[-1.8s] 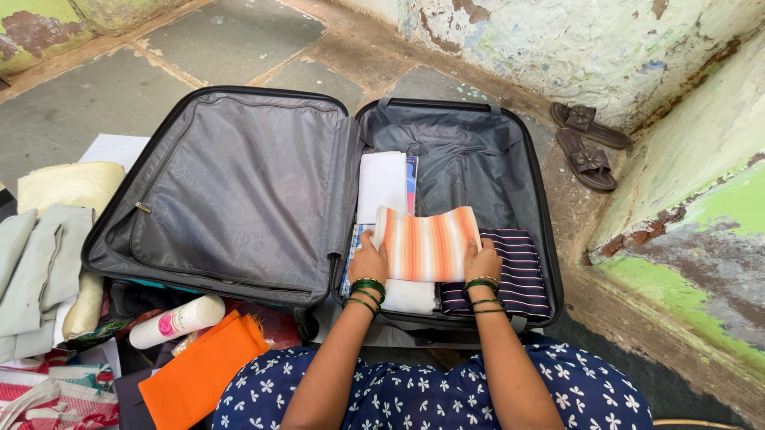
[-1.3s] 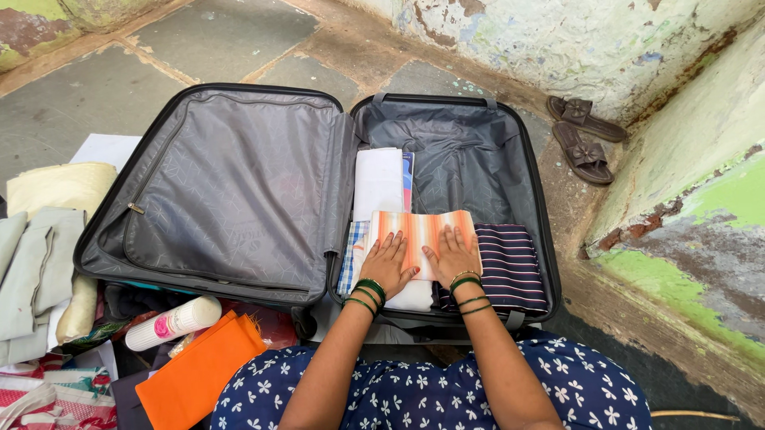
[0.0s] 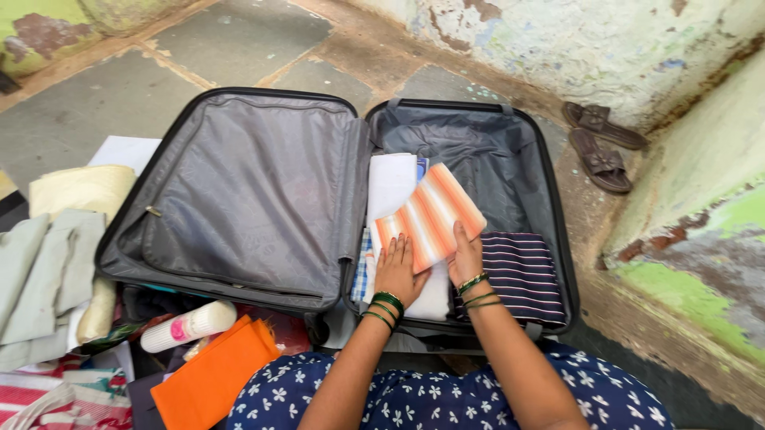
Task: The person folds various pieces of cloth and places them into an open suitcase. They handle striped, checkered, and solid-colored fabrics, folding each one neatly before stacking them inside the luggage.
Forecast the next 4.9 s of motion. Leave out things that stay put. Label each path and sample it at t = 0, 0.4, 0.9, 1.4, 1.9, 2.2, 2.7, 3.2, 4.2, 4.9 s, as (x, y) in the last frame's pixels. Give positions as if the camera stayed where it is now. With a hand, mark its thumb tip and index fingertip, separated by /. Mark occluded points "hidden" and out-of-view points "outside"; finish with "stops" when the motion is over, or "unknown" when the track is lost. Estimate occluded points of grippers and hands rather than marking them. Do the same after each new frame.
orange and white striped cloth: (428, 222) (416, 208) (412, 205) (392, 188) (393, 183) (394, 185) (395, 185) (394, 185) (395, 186) (397, 192)
left hand: (428, 272)/(405, 238) (381, 227)/(335, 203) (392, 218)/(373, 192) (376, 204)/(371, 181) (404, 214)/(378, 187) (403, 218)/(379, 188) (401, 209)/(375, 185) (394, 199)/(379, 173) stops
right hand: (459, 224)/(453, 214) (454, 173)/(437, 173) (431, 196)/(434, 180) (407, 186)/(422, 168) (388, 195)/(386, 174) (384, 190)/(383, 177) (379, 183)/(383, 173) (381, 176)/(381, 161) (379, 173)/(382, 159) (396, 188)/(402, 170)

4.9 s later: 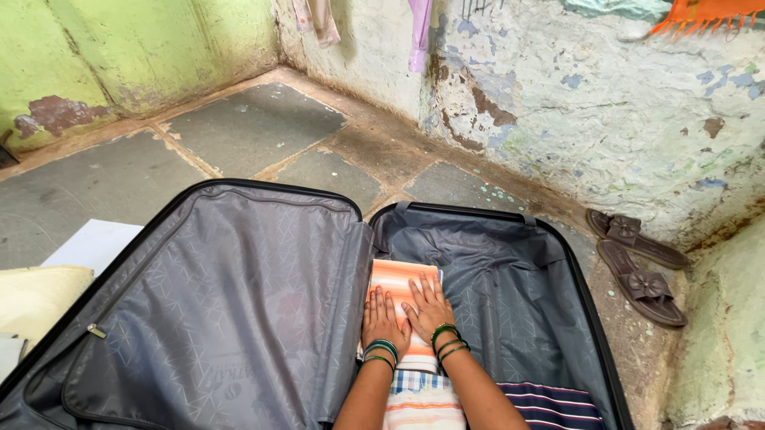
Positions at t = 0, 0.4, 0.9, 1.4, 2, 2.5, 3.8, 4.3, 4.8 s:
orange and white striped cloth: (405, 311) (402, 312) (404, 313) (401, 313) (399, 331) stops
left hand: (407, 320)/(384, 292) (405, 320)/(383, 293) (404, 322)/(384, 296) (388, 342)/(374, 319) (350, 411)/(328, 363) outside outside outside outside
right hand: (404, 305)/(413, 282) (403, 306)/(411, 282) (403, 310)/(411, 285) (405, 327)/(414, 297) (406, 368)/(413, 340) (346, 389)/(347, 366) outside outside outside

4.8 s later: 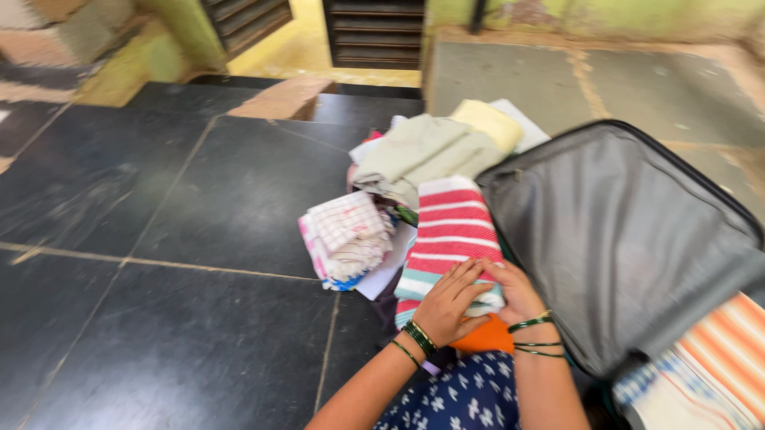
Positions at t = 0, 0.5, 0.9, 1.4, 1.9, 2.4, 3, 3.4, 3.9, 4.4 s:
red, white and teal striped towel: (452, 248) (703, 316) (674, 386) (693, 423) (665, 405) (662, 406) outside (718, 379) (702, 372) (724, 394)
left hand: (484, 318)/(487, 284) (645, 324)/(609, 275) outside outside outside outside outside (647, 337)/(656, 334) (630, 334)/(641, 319) (661, 323)/(661, 314)
right hand: (486, 260)/(480, 257) outside/(760, 361) outside outside outside outside outside outside outside outside

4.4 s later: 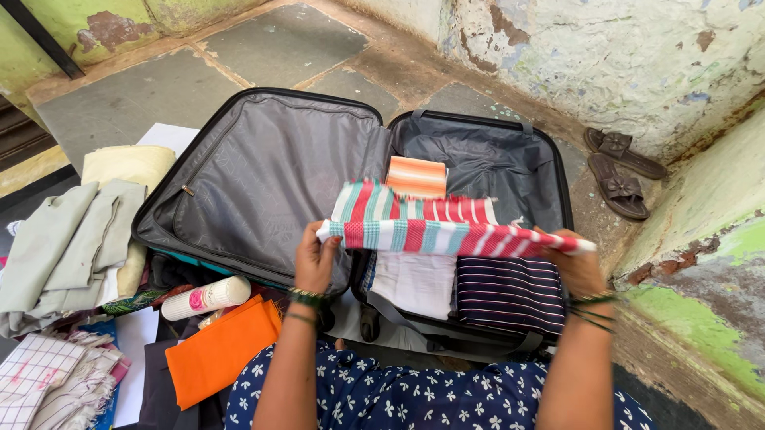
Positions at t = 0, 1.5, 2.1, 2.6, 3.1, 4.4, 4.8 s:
red, white and teal striped towel: (430, 229) (422, 239) (425, 247) (425, 243) (422, 245) (417, 231) (436, 247)
left hand: (339, 236)/(338, 228) (354, 256)/(345, 241) (404, 265)/(389, 243) (378, 254)/(350, 229) (379, 260)/(363, 237) (357, 257)/(366, 241) (323, 194)/(301, 175)
right hand: (542, 251)/(543, 245) (505, 246)/(530, 228) (460, 254)/(475, 240) (467, 245)/(492, 228) (459, 256)/(477, 243) (495, 259)/(488, 241) (555, 198)/(559, 190)

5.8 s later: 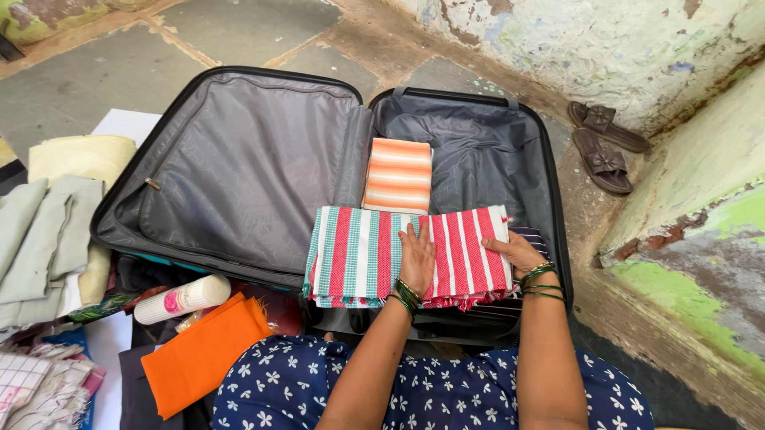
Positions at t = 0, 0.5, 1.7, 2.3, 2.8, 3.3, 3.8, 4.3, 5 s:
red, white and teal striped towel: (409, 258) (374, 256) (371, 254) (389, 252) (393, 254) (395, 249) (400, 253) (401, 253) (407, 244)
left hand: (397, 231)/(407, 222) (395, 232)/(405, 216) (338, 246)/(297, 246) (376, 253)/(373, 225) (413, 277)/(389, 235) (416, 276)/(398, 235) (420, 269)/(398, 239) (425, 277)/(403, 242) (383, 236)/(390, 228)
right hand: (483, 240)/(480, 234) (395, 229)/(392, 227) (362, 255)/(367, 230) (386, 234)/(381, 218) (377, 224)/(391, 197) (392, 203)/(414, 196) (391, 212)/(405, 207) (395, 218)/(402, 216) (412, 202)/(408, 196)

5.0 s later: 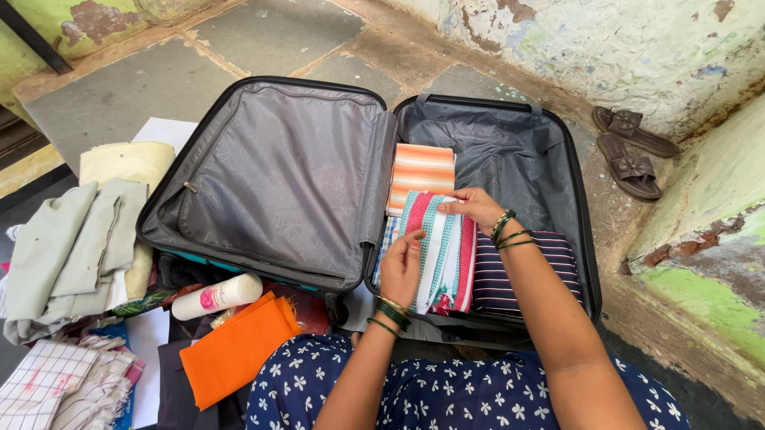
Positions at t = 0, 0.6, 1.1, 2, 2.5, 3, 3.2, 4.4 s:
red, white and teal striped towel: (438, 251) (424, 229) (428, 251) (423, 163) (420, 169) (419, 174) stops
left hand: (415, 243)/(421, 234) (360, 228)/(398, 231) (405, 256)/(397, 249) (412, 175)/(389, 158) (415, 183)/(402, 166) (428, 182)/(412, 161) (423, 184)/(406, 159) (439, 209)/(412, 166)
right hand: (442, 209)/(437, 202) (432, 255)/(415, 239) (454, 253)/(461, 248) (435, 173)/(440, 157) (431, 184)/(438, 166) (433, 185)/(450, 160) (414, 174)/(420, 150) (411, 172)/(418, 156)

